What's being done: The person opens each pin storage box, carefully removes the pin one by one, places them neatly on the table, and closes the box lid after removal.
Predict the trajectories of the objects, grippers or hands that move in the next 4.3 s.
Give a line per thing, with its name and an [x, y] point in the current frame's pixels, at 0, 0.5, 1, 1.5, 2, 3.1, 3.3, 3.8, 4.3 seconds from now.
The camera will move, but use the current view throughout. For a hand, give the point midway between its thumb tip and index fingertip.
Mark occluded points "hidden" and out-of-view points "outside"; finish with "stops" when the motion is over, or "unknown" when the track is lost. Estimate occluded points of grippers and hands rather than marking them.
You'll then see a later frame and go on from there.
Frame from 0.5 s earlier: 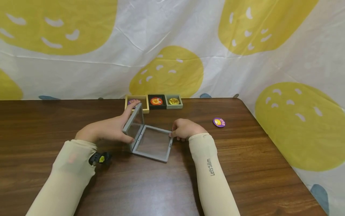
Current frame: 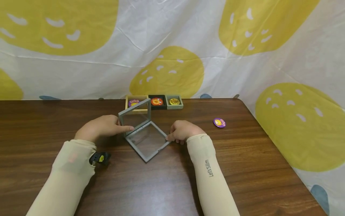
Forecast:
large gray hinged display box: [142, 130] [139, 123] [133, 122] [124, 122] [110, 123] [89, 110] [87, 120] stops
left hand: [127, 129] [145, 142] [142, 141] [137, 139] [121, 147] [116, 128] [127, 124] [136, 119] [134, 120]
right hand: [167, 138] [162, 141] [158, 141] stops

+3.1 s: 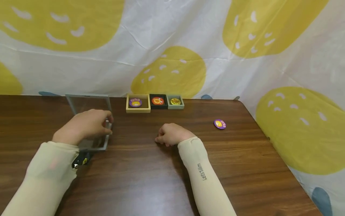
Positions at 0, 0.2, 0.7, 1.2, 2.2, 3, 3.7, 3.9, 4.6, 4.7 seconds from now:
large gray hinged display box: [91, 109] [89, 119] stops
yellow hinged display box: [138, 103] [138, 103] [138, 103] [137, 104] [137, 116] [138, 127] [139, 127] [140, 127] [141, 131] [141, 131]
round purple pin: [136, 103] [136, 103] [136, 103] [134, 104] [135, 116] [136, 127] [136, 130] [137, 130] [140, 134] [140, 134]
left hand: [116, 127] [128, 123] [136, 118] [135, 119] [131, 128] [130, 135] [143, 127] [139, 128] [142, 133] [142, 133]

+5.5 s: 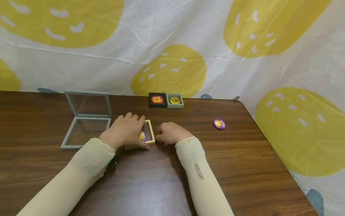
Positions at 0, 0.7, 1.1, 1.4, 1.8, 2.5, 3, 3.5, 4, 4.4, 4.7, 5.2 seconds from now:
yellow hinged display box: [142, 134] [145, 135] [147, 131] [148, 129] [149, 129] [149, 130] [149, 131] stops
round purple pin: [142, 136] [146, 135] [147, 131] [146, 130] hidden hidden hidden hidden hidden hidden hidden hidden
left hand: [146, 132] [148, 134] [150, 126] [150, 121] [149, 123] [148, 125] [149, 126] [149, 126] [150, 127] [149, 128] stops
right hand: [157, 138] [157, 134] [157, 127] [155, 123] [152, 122] [150, 124] [152, 125] [151, 124] [151, 123] stops

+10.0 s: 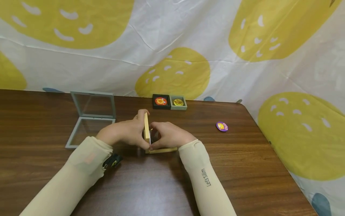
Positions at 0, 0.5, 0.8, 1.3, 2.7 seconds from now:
right hand: [148, 139] [149, 136] [156, 136] [159, 139] unknown

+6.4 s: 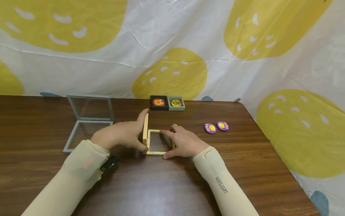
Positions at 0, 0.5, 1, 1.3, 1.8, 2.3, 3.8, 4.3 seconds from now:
yellow hinged display box: [155, 139] [152, 133] [152, 125] [148, 126] [143, 126] [131, 122] [124, 121] [124, 122]
left hand: [147, 126] [140, 132] [147, 145] [147, 146] [142, 141] [136, 134] [136, 135] [160, 160]
right hand: [160, 140] [157, 142] [157, 147] [152, 145] [150, 144] [150, 141] [150, 142] [159, 138]

